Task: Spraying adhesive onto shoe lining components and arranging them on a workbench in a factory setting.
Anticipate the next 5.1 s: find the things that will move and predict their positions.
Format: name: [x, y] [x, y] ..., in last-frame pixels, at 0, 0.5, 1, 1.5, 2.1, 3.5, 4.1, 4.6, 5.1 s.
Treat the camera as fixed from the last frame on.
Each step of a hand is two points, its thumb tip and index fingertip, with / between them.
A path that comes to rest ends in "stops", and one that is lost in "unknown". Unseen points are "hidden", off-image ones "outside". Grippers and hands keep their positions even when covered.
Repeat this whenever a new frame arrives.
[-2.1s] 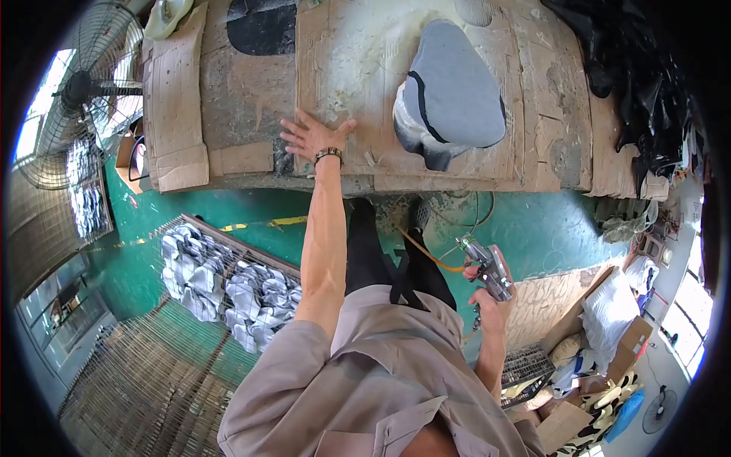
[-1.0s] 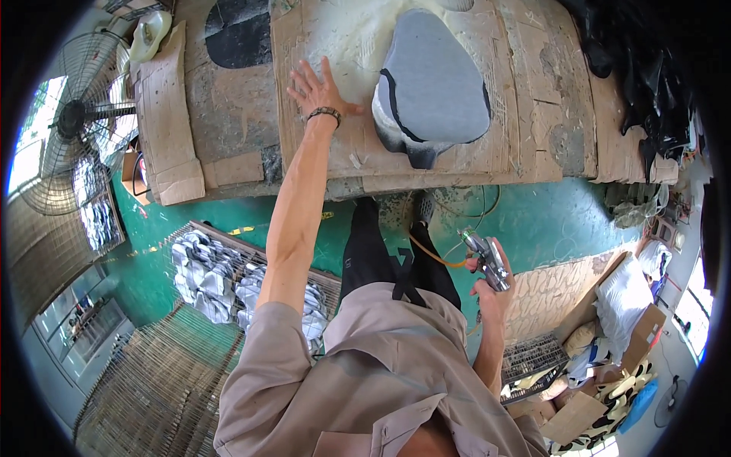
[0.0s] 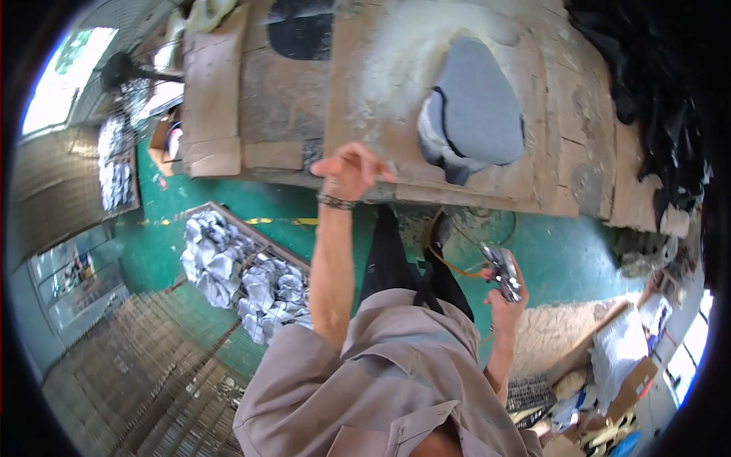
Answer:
metal spray gun: [503, 272] [562, 314] [596, 379] [598, 389] [520, 447] outside [545, 439] [579, 410] [599, 389]
left hand: [308, 168]/[370, 160] [385, 202]/[412, 197] [354, 296]/[346, 289] [363, 227]/[362, 223] [336, 275]/[339, 275] [350, 210]/[351, 206] [427, 115]/[425, 92] stops
right hand: [493, 292]/[505, 253] [552, 323]/[569, 290] [585, 386]/[608, 358] [583, 394]/[617, 369] [499, 449]/[549, 422] outside [536, 442]/[567, 422] [569, 416]/[602, 388] [587, 403]/[613, 370]

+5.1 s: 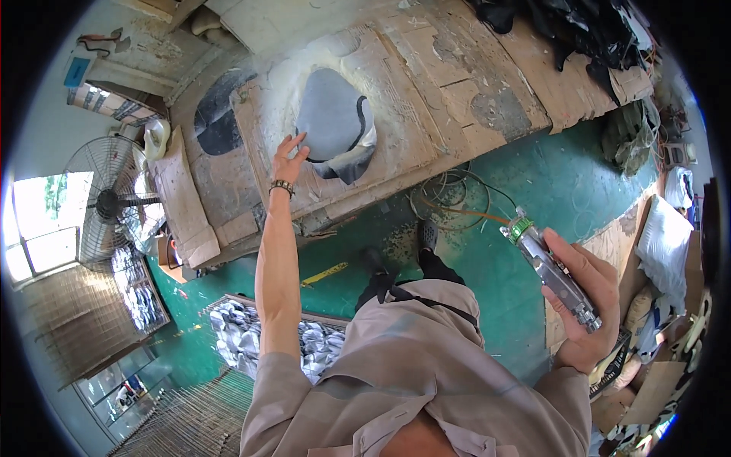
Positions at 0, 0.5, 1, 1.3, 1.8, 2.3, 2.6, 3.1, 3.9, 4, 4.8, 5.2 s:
metal spray gun: [551, 272] [533, 257] [462, 279] [458, 239] [502, 325] [540, 311] [523, 339] [577, 303] [567, 273] [568, 275] [564, 257] [557, 255]
gray fabric lining piece: [331, 114] [331, 114] [331, 114] [331, 114] [331, 114] [331, 114] [331, 114] [331, 114] [333, 110] [334, 109] [382, 1] [426, 45]
left hand: [309, 148]/[302, 133] [313, 147]/[305, 131] [286, 154]/[273, 151] [295, 228]/[297, 224] [353, 314]/[351, 314] [332, 256]/[333, 255] [338, 253]/[339, 250] [313, 174]/[302, 165] [311, 142]/[307, 138] [310, 138]/[306, 134] outside [413, 56]/[405, 45]
right hand: [548, 299]/[552, 237] [523, 281]/[529, 216] [459, 305]/[444, 222] [468, 261]/[431, 190] [494, 346]/[501, 276] [519, 339]/[538, 269] [525, 350]/[529, 295] [572, 322]/[577, 270] [565, 303]/[562, 251] [565, 305]/[562, 254] [565, 288]/[571, 225] [557, 289]/[563, 218]

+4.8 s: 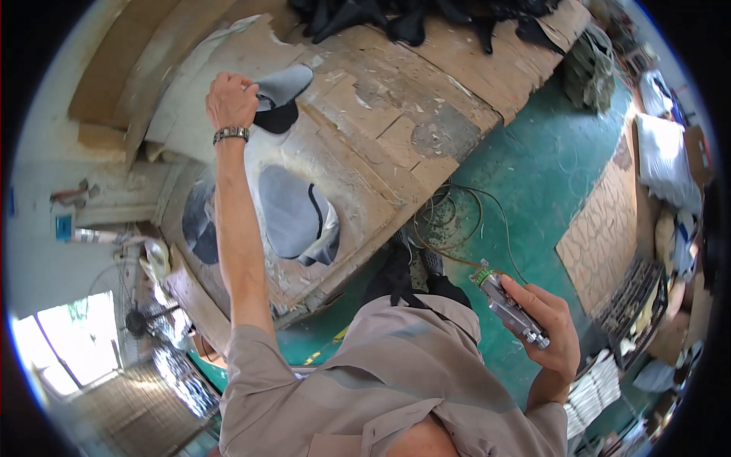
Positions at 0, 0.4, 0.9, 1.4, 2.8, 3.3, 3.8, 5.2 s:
metal spray gun: [508, 306] [496, 311] [514, 343] [480, 364] outside outside [421, 435] [390, 391]
gray fabric lining piece: [281, 91] [348, 101] stops
left hand: [254, 89]/[249, 86] [338, 121]/[328, 112] [301, 300]/[296, 296] [367, 344]/[367, 342] [352, 345]/[354, 342] [308, 310]/[309, 306] [284, 242]/[273, 230] [303, 300]/[294, 295]
right hand: [521, 329]/[505, 278] [507, 338]/[493, 277] [519, 370]/[504, 311] [483, 377]/[464, 334] outside outside/[349, 450] [436, 437]/[404, 417] [388, 404]/[373, 357]

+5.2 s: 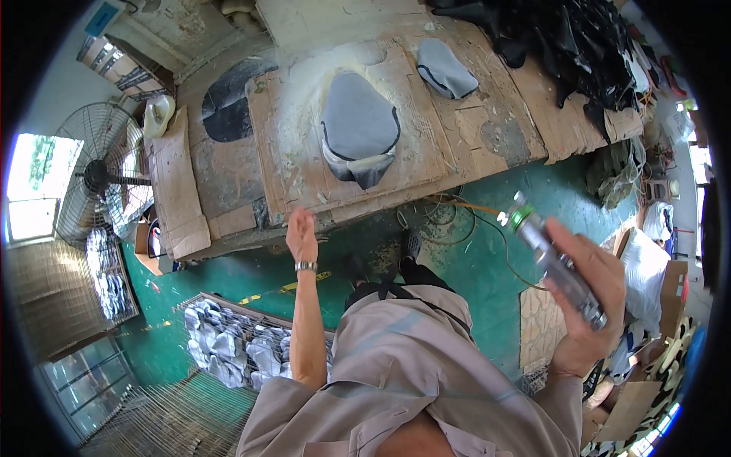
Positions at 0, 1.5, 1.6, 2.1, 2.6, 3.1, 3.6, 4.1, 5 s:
metal spray gun: [557, 266] [571, 298] [571, 304] [573, 301] [569, 293] [550, 286] [548, 285] [541, 279] [537, 265]
gray fabric lining piece: [360, 115] [360, 115] [360, 115] [360, 116] [366, 119] [366, 119] [379, 111] [479, 20] [493, 87]
left hand: [309, 217]/[301, 208] [321, 171]/[313, 160] [335, 155]/[328, 138] [336, 152]/[331, 142] [336, 153]/[329, 126] [331, 122]/[323, 88] [325, 118]/[328, 112] outside [379, 147]/[352, 113]
right hand: [545, 287]/[549, 226] [556, 311]/[577, 256] [568, 319]/[574, 269] [570, 326]/[563, 282] [568, 320]/[575, 262] [546, 302]/[559, 261] [544, 298]/[556, 259] [536, 296]/[547, 258] [531, 276]/[537, 240]

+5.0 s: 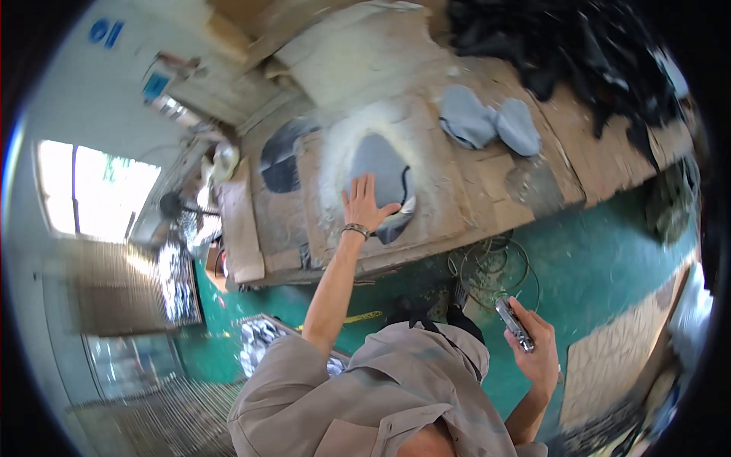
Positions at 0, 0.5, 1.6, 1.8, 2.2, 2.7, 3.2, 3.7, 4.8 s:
metal spray gun: [514, 324] [492, 321] [340, 348] [304, 338] [275, 351] [274, 381] [335, 402] [458, 393] [471, 306]
left hand: [394, 205]/[370, 175] [396, 208]/[369, 177] [365, 336]/[365, 338] [358, 333]/[360, 334] [350, 330]/[352, 328] [356, 329]/[358, 330] [355, 323]/[357, 323] [347, 253]/[343, 246] [368, 202]/[360, 188]
right hand: [508, 335]/[514, 298] [491, 332]/[491, 291] [336, 356]/[341, 328] [301, 343]/[307, 317] [291, 368]/[256, 325] [286, 397]/[261, 354] [340, 426]/[333, 379] [452, 417]/[469, 362] [468, 325]/[469, 268]

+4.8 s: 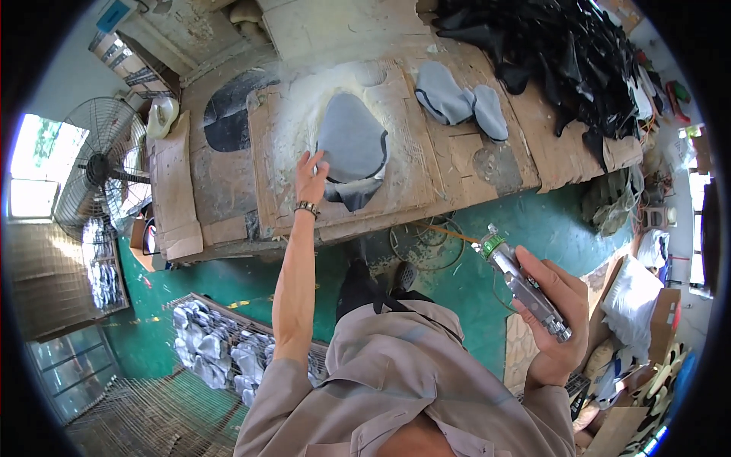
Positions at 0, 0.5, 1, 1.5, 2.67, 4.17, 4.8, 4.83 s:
metal spray gun: [523, 288] [503, 267] [523, 306] [523, 340] [574, 334] [520, 326] [506, 359] [506, 361]
gray fabric lining piece: [352, 137] [352, 137] [352, 137] [352, 137] [380, 142] [549, 127] [616, 264] [616, 264]
left hand: [329, 167]/[322, 151] [292, 239]/[289, 232] [311, 263]/[311, 258] [310, 236]/[307, 229] [314, 153]/[310, 149] [508, 119]/[498, 112] [459, 170]/[460, 151] [458, 172]/[458, 153]
right hand: [517, 306]/[522, 251] [496, 280]/[502, 223] [512, 328]/[527, 270] [530, 349]/[532, 299] [567, 357]/[577, 302] [506, 349]/[536, 305] [495, 370]/[523, 341] [496, 371]/[524, 341]

